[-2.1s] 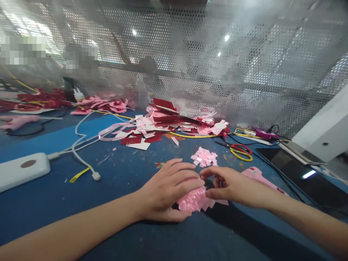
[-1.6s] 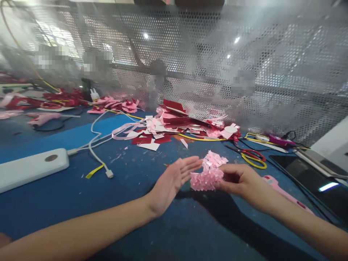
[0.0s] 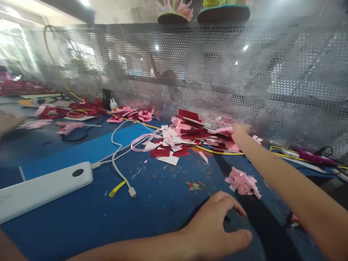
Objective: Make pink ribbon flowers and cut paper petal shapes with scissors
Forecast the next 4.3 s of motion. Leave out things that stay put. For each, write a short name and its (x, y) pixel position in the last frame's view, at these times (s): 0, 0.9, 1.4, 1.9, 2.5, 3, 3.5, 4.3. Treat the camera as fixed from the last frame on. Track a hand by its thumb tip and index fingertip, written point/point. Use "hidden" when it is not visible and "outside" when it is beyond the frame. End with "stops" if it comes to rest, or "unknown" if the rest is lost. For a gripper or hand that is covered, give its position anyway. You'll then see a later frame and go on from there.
pink ribbon flower: (225, 131) (176, 125) (176, 125) (176, 125) (176, 125) (176, 125) (176, 125) hidden
white card with red reverse: hidden hidden (197, 102) (180, 142) (178, 147) (163, 143) (163, 142) (178, 143)
rounded red and white card: hidden hidden hidden (169, 122) (201, 110) (195, 113) (186, 123) (193, 119)
left hand: (252, 244)/(248, 220) (245, 244)/(243, 226) (232, 205)/(230, 195) (180, 143)/(176, 138) (180, 146)/(176, 142) (155, 142)/(156, 140) (155, 141)/(155, 140) (174, 140)/(171, 137)
right hand: (230, 118)/(232, 118) (198, 127)/(196, 126) (207, 107)/(205, 108) (188, 148)/(198, 147) (198, 108)/(197, 110) (183, 112)/(181, 114) (183, 135)/(188, 135) (244, 167)/(244, 163)

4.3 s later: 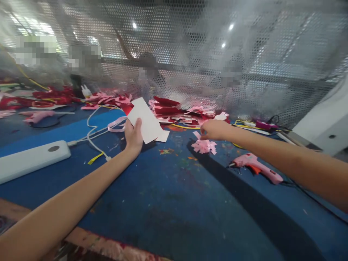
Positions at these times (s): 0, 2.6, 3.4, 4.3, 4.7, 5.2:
scissors with red and yellow handles: hidden hidden (258, 174) (250, 184) (251, 184) (253, 184)
white card with red reverse: (145, 120) (154, 139) hidden (221, 144) (221, 146) (223, 150)
left hand: (139, 117)/(139, 116) (158, 131)/(162, 132) unknown
right hand: (201, 135)/(203, 133) (241, 129)/(241, 128) (305, 171)/(260, 197) (285, 171)/(253, 209) (283, 173)/(265, 213) (292, 164)/(254, 202)

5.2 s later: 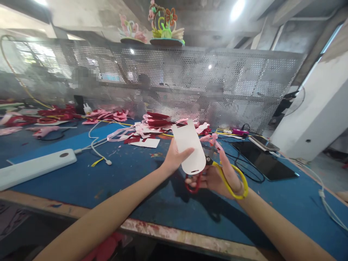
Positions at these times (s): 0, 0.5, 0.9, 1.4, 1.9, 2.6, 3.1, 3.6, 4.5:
scissors with red and yellow handles: (213, 171) (217, 171) (221, 177) (219, 168) (224, 176) (216, 158) (222, 170) (226, 174) (226, 165)
white card with red reverse: (189, 147) (195, 153) (197, 154) (198, 158) (200, 160) (196, 159) (182, 155) (181, 153) (186, 158)
red card with gold print: hidden hidden hidden hidden hidden (209, 163) (184, 167) stops
left hand: (195, 147)/(187, 137) (200, 154)/(192, 140) (201, 154)/(193, 142) (204, 160)/(197, 144) (206, 162)/(198, 147) (201, 161)/(196, 154) (185, 155)/(181, 146) (182, 153)/(181, 148) (184, 157)/(183, 149)
right hand: (219, 150)/(202, 174) (226, 157)/(206, 185) (210, 161)/(214, 190) (223, 155)/(209, 185) (213, 156)/(211, 183) (200, 163)/(205, 160) (222, 180)/(220, 180) unknown

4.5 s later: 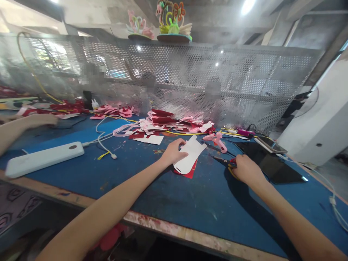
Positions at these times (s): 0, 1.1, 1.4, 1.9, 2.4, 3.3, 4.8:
scissors with red and yellow handles: (229, 165) (225, 170) (224, 169) (225, 171) (223, 170) (225, 172) (221, 174)
white card with red reverse: (189, 155) (201, 152) (200, 152) (199, 152) (199, 153) (200, 160) (199, 169)
left hand: (187, 154)/(186, 147) (198, 149)/(198, 146) (199, 149)/(199, 147) (198, 149)/(198, 147) (199, 150)/(198, 154) (202, 153)/(200, 157) (203, 160)/(203, 166)
right hand: (235, 168)/(235, 164) (227, 170)/(217, 181) (227, 170)/(217, 181) (215, 171)/(227, 183) (211, 168)/(225, 184) (212, 169)/(231, 183) (214, 171)/(221, 188)

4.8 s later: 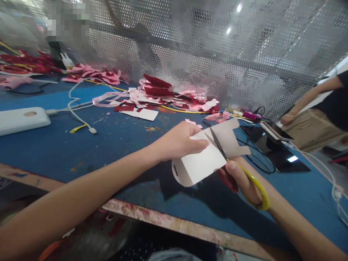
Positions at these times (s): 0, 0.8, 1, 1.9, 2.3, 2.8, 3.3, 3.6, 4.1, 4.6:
scissors with red and yellow handles: (231, 165) (230, 166) (231, 166) (232, 168) (230, 162) (237, 151) (247, 144) (226, 155) stops
white card with red reverse: (201, 156) (202, 169) (203, 168) (201, 163) (200, 165) (206, 132) (209, 135) (200, 115) (205, 125) (204, 125)
left hand: (207, 145)/(206, 152) (212, 155)/(209, 161) (213, 152)/(211, 158) (210, 142)/(200, 152) (211, 145)/(203, 154) (205, 133)/(194, 122) (211, 140)/(208, 144) (202, 122)/(199, 138) (208, 131)/(204, 139) (208, 130)/(203, 137)

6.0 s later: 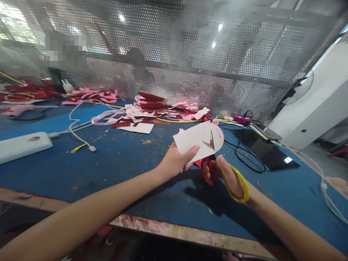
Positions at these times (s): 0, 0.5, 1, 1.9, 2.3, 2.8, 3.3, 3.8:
scissors with red and yellow handles: (217, 162) (219, 162) (223, 161) (223, 162) (229, 153) (238, 138) (231, 145) (228, 146)
white card with red reverse: (197, 141) (196, 142) (199, 150) (202, 154) (205, 159) (222, 146) (218, 150) (218, 150)
red card with gold print: (183, 162) (183, 162) (183, 162) (183, 162) (183, 162) (181, 153) (182, 153) (184, 153)
left hand: (200, 147)/(200, 147) (200, 147)/(198, 147) (207, 153)/(205, 156) (209, 156)/(205, 161) (209, 160)/(204, 175) (184, 147)/(173, 144) (183, 157)/(175, 134) (187, 160)/(179, 139)
right hand: (216, 156)/(208, 177) (211, 156)/(219, 184) (218, 155)/(212, 175) (223, 149)/(212, 179) (218, 145)/(220, 165) (228, 141)/(239, 143) (223, 142)/(230, 145) (220, 144)/(228, 146)

